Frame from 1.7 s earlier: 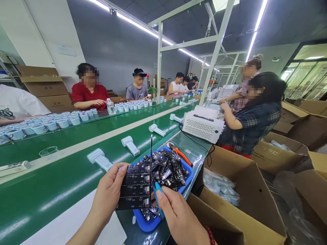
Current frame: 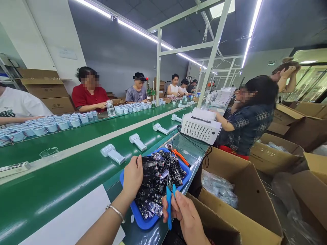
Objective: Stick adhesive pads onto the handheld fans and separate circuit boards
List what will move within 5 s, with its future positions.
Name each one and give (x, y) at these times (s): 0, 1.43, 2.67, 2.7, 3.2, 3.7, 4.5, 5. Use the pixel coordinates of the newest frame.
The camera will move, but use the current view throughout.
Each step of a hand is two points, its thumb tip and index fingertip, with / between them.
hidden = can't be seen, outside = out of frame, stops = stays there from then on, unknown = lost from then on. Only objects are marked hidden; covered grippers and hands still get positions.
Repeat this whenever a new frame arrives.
black circuit board panel: (148, 170) (149, 179) stops
blue-handled cutters: (170, 196) (106, 221) (82, 239) stops
right hand: (177, 191)/(175, 212) (114, 225)/(115, 217) outside outside outside unknown

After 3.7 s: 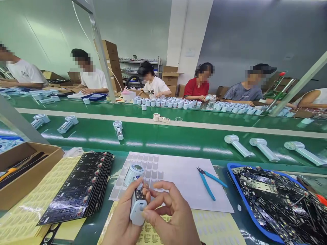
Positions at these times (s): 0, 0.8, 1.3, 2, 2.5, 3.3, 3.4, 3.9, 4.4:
light blue handheld fan: (137, 193) (139, 196) (149, 199) (149, 203) (149, 200) (153, 200) (152, 198) (160, 190) (161, 183)
left hand: (143, 182)/(142, 182) (143, 183)/(141, 187) (161, 206)/(155, 200) (159, 208)/(155, 199) (158, 204)/(153, 195) (162, 203)/(157, 196) (162, 205)/(156, 196) (151, 178)/(160, 182) (151, 174)/(158, 173)
right hand: (143, 215)/(150, 191) (143, 216)/(147, 191) (187, 189)/(184, 188) (179, 208)/(177, 212) (178, 207)/(178, 212) (179, 208)/(176, 214) (178, 211)/(176, 218) (163, 212)/(164, 216) (160, 203)/(160, 206)

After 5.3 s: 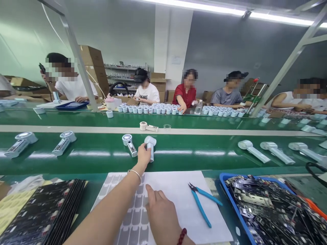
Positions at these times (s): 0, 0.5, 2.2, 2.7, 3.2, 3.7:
light blue handheld fan: (150, 147) (177, 153) stops
light blue handheld fan: (130, 144) hidden (123, 244) outside outside (139, 234)
right hand: (156, 207)/(145, 186) (152, 204)/(146, 183) outside/(140, 223) outside outside outside

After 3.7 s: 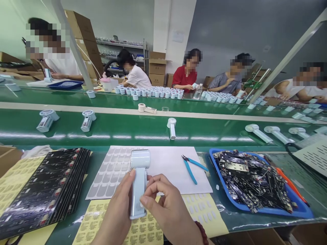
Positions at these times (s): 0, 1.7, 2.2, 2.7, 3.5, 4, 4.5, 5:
light blue handheld fan: (138, 182) (159, 125) stops
light blue handheld fan: (88, 120) (96, 115) (135, 125) (128, 189) (126, 194) (127, 195) (127, 192) (134, 195)
grey adhesive pad: hidden hidden hidden hidden (127, 217) (127, 218) (128, 214) (134, 222)
left hand: (137, 170)/(140, 169) (108, 113)/(104, 115) (135, 130)/(142, 127) (138, 180)/(138, 178) (137, 178)/(136, 179) (136, 177)/(134, 179) (137, 177)/(135, 179) (144, 182)/(143, 182)

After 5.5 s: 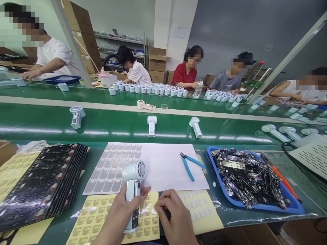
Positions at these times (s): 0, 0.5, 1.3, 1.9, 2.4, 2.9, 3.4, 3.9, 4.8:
light blue handheld fan: (133, 194) (137, 185) (136, 164) (133, 121) (136, 123) stops
light blue handheld fan: (77, 116) (77, 116) (77, 116) (77, 116) (95, 103) (115, 89) (139, 171) (121, 191) (122, 190)
grey adhesive pad: hidden hidden hidden hidden hidden (139, 190) (154, 205) (127, 209) (128, 207)
left hand: (145, 193)/(144, 188) (141, 173)/(145, 177) (135, 159)/(143, 160) (132, 120)/(129, 121) unknown
right hand: (160, 207)/(155, 212) (146, 205)/(147, 206) (148, 176)/(146, 179) (147, 188)/(138, 175) unknown

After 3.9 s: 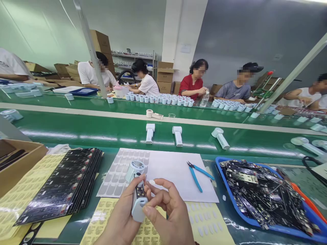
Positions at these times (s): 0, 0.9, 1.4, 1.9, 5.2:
light blue handheld fan: (138, 190) (137, 189) (143, 198) (145, 198) hidden
left hand: (145, 178)/(144, 179) (145, 178)/(140, 183) (155, 200)/(150, 195) (159, 199)/(153, 197) unknown
right hand: (144, 210)/(153, 185) (142, 211)/(151, 184) (165, 218)/(167, 226) (169, 223)/(169, 231) outside

